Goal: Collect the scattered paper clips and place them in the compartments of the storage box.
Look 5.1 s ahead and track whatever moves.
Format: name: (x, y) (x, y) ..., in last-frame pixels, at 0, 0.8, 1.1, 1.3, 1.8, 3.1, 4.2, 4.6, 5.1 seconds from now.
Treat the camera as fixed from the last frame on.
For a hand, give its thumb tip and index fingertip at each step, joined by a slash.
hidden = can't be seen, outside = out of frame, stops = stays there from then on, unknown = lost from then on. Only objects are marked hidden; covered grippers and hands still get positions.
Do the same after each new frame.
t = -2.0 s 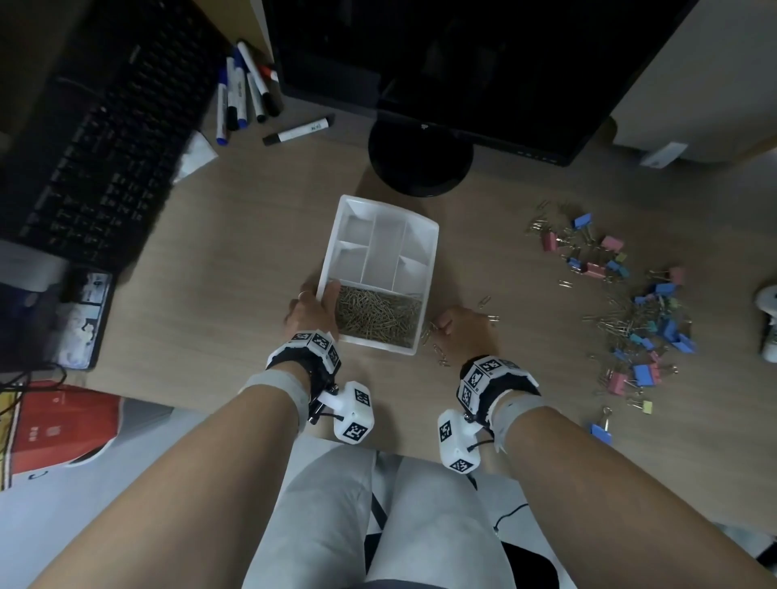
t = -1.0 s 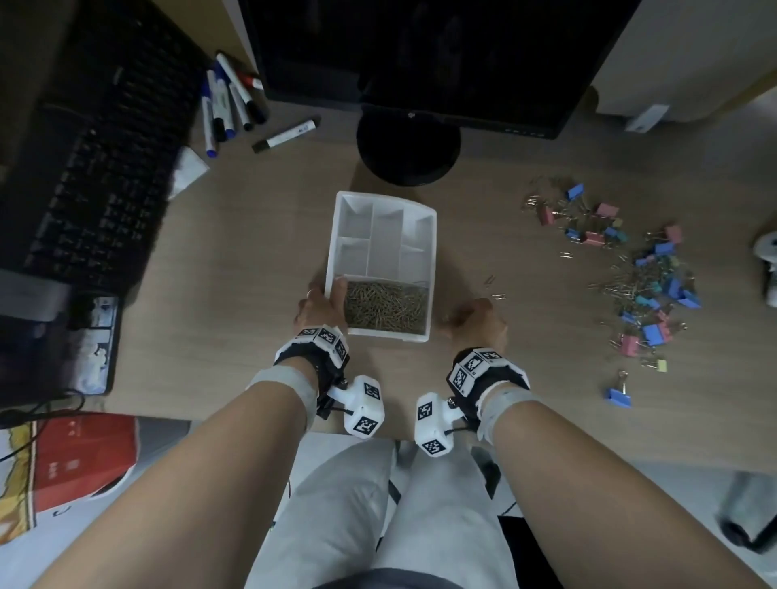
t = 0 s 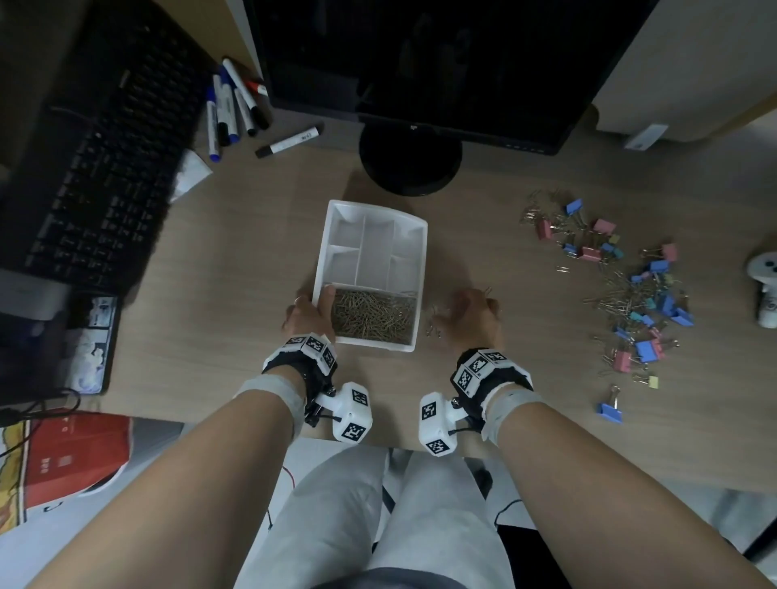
bunch of silver paper clips: (437, 323) (427, 320) (420, 307) (392, 303) hidden hidden hidden hidden hidden
right hand: (435, 316)/(455, 296) (429, 313)/(438, 310) (413, 313)/(414, 312) (394, 299)/(400, 301) (402, 300)/(398, 280) (423, 330)/(434, 340) (418, 315)/(423, 325) (424, 296)/(421, 299) (428, 311)/(439, 315)

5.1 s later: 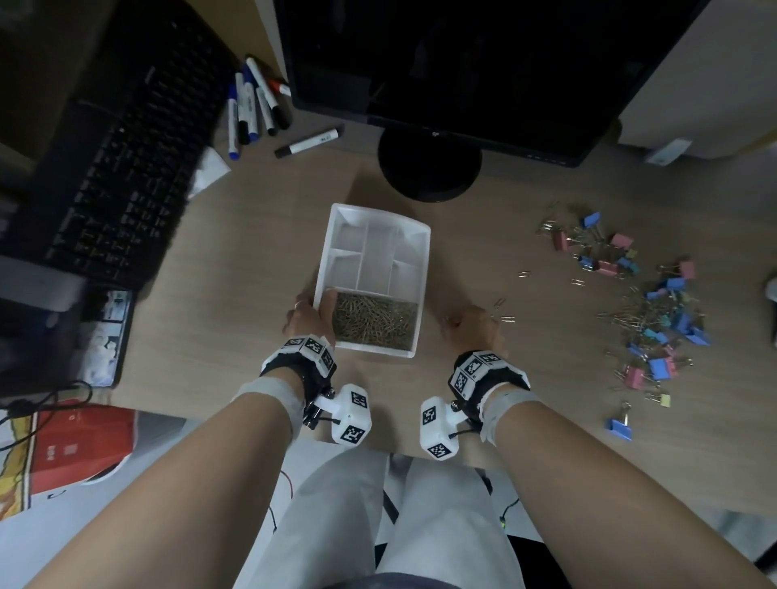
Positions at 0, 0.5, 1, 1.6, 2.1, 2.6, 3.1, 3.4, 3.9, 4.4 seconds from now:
white compartment storage box: (374, 281) (412, 273) (445, 277) (445, 279) (442, 274) (435, 270) stops
few silver paper clips: (506, 319) (518, 319) (526, 315) (521, 308) (494, 303) hidden hidden hidden hidden hidden
left hand: (329, 287)/(310, 297) (372, 282)/(353, 290) (409, 290)/(390, 305) (410, 288)/(389, 300) (405, 282)/(384, 292) (396, 272)/(376, 279) (391, 269)/(368, 279) stops
right hand: (441, 318)/(452, 322) (505, 320)/(513, 312) (521, 312)/(526, 312) (502, 295)/(520, 319) (484, 305)/(486, 307) (504, 303)/(509, 307) (492, 298)/(501, 307) (503, 296)/(514, 306) (486, 287)/(495, 301) (471, 287)/(469, 291)

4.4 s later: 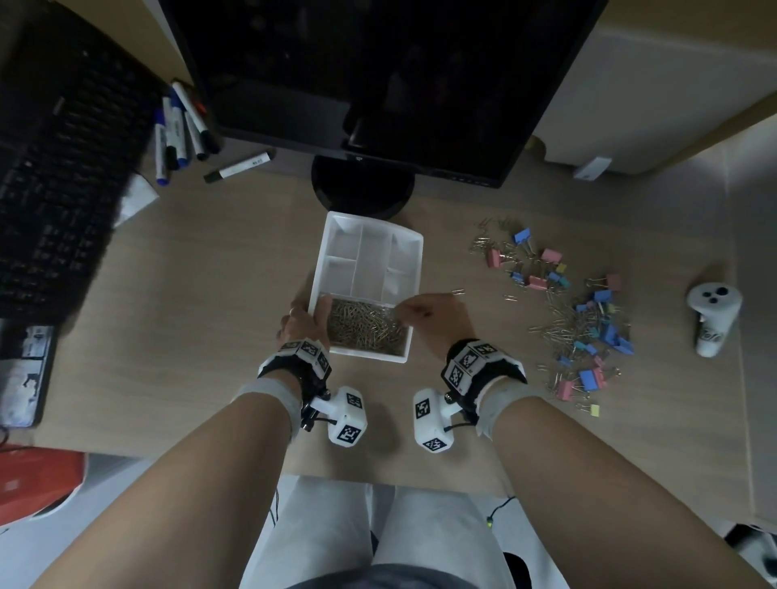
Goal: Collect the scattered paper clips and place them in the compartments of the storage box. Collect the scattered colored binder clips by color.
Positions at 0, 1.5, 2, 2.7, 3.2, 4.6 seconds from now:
white compartment storage box: (367, 287) (375, 280) (421, 288) (443, 288) (450, 290) (448, 294)
large blue binder clip: hidden hidden (552, 441) (552, 441) (552, 441) (620, 417)
large pink binder clip: (566, 390) (566, 390) (566, 390) (566, 390) (569, 381) (617, 385)
left hand: (325, 294)/(305, 308) (336, 288)/(323, 307) (393, 301)/(375, 315) (425, 323)/(393, 320) (441, 335)/(385, 359) (536, 389)/(529, 386)
right hand: (397, 310)/(396, 314) (451, 296)/(455, 295) (491, 288)/(483, 290) (577, 390)/(594, 383) (562, 381)/(573, 376) (592, 408)/(600, 397)

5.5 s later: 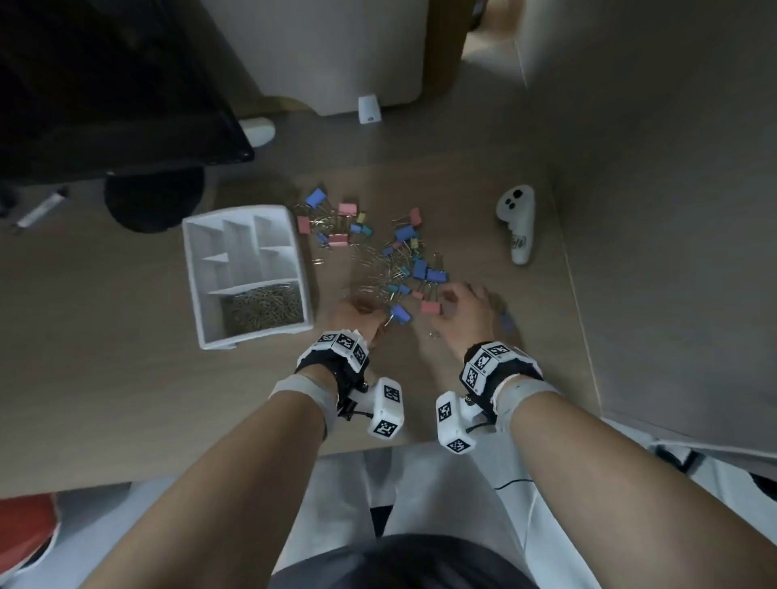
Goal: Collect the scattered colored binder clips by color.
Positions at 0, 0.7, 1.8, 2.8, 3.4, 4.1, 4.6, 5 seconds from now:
large pink binder clip: (430, 307) (454, 306) hidden hidden (519, 288) stops
large blue binder clip: (401, 313) (467, 308) stops
large blue binder clip: (437, 276) (437, 276) (437, 276) (468, 275) (486, 276) (505, 278) stops
left hand: (388, 309)/(386, 317) (364, 337)/(363, 332) (373, 336)/(357, 334) (382, 306)/(369, 321) (382, 299)/(378, 292) (348, 279)/(351, 289) (350, 299)/(358, 293) (356, 298)/(360, 296)
right hand: (428, 310)/(438, 299) (459, 310)/(455, 305) (439, 296)/(452, 273) (470, 274)/(478, 277) (434, 285)/(437, 272) (396, 298)/(397, 271) (402, 303)/(392, 277) (401, 294)/(395, 295)

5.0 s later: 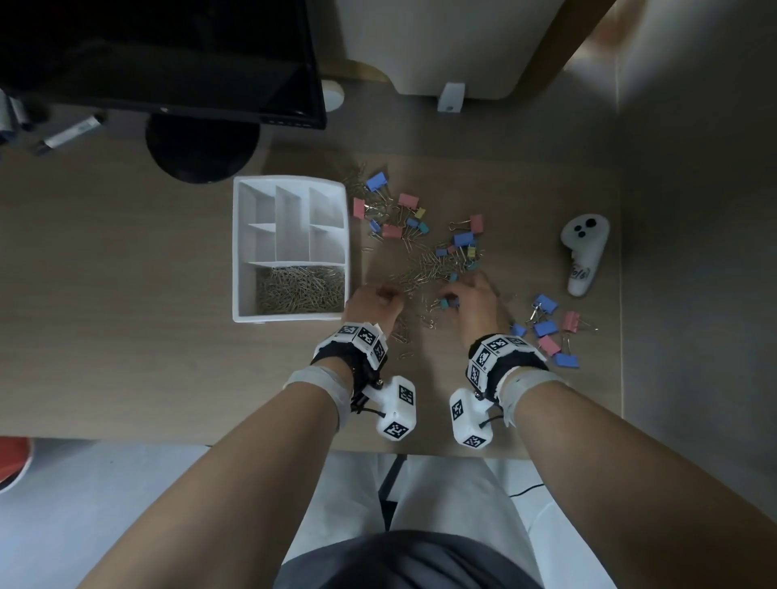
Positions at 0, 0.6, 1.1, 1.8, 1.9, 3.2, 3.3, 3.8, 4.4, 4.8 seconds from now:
large blue binder clip: (464, 239) (464, 239) (464, 239) (464, 239) (464, 239) (464, 239) (464, 239) (483, 233) (499, 234) (510, 234)
left hand: (405, 299)/(408, 296) (428, 292)/(425, 298) (509, 304)/(500, 303) (429, 279)/(436, 266) (426, 268)/(436, 254) (450, 263)/(450, 248) (448, 264)/(449, 248) (442, 261)/(445, 251) (433, 262)/(443, 252) (417, 265)/(428, 260)
right hand: (449, 302)/(441, 302) (469, 291)/(459, 286) (548, 298)/(538, 293) (454, 289)/(460, 276) (451, 287)/(459, 275) (529, 232)/(533, 233) (509, 235)/(521, 225) (484, 243)/(493, 237) (485, 252)/(490, 243) (477, 241)/(479, 243)

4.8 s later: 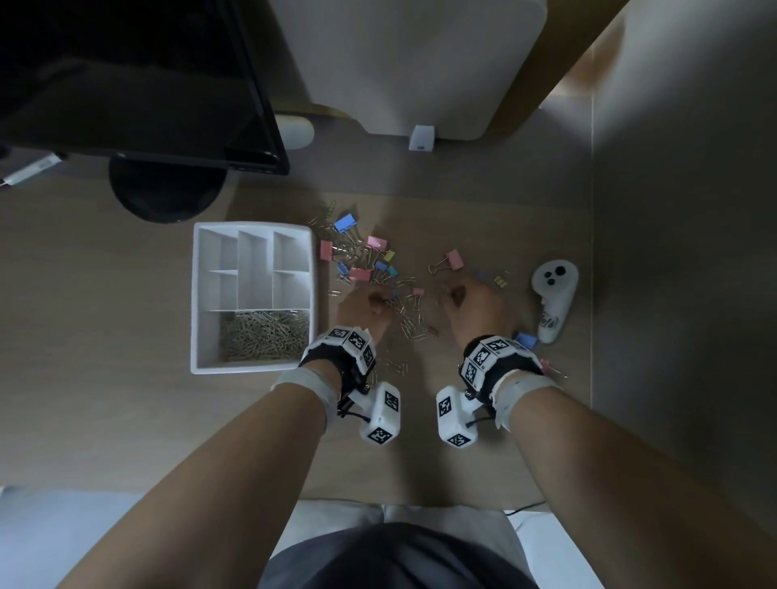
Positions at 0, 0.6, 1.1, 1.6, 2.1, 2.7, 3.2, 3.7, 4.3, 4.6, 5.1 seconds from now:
large pink binder clip: (359, 274) (359, 274) (359, 274) (359, 274) (359, 274) (361, 275) (365, 275) (394, 248) (428, 216) stops
left hand: (384, 312)/(396, 304) (396, 309)/(397, 291) (408, 311)/(412, 295) (416, 308)/(415, 303) (373, 312)/(377, 304) (364, 275)/(360, 268) (367, 271)/(365, 266) (403, 215)/(405, 239) (357, 253)/(361, 233) (379, 248)/(382, 235) (372, 254)/(370, 246)
right hand: (444, 289)/(447, 290) (413, 309)/(419, 294) (463, 270)/(466, 266) (490, 282)/(499, 271) (418, 327)/(428, 319) (406, 326)/(406, 306) (405, 319)/(399, 309) (434, 239)/(437, 244) (387, 279)/(384, 260) (379, 276)/(376, 264) (393, 282)/(389, 280)

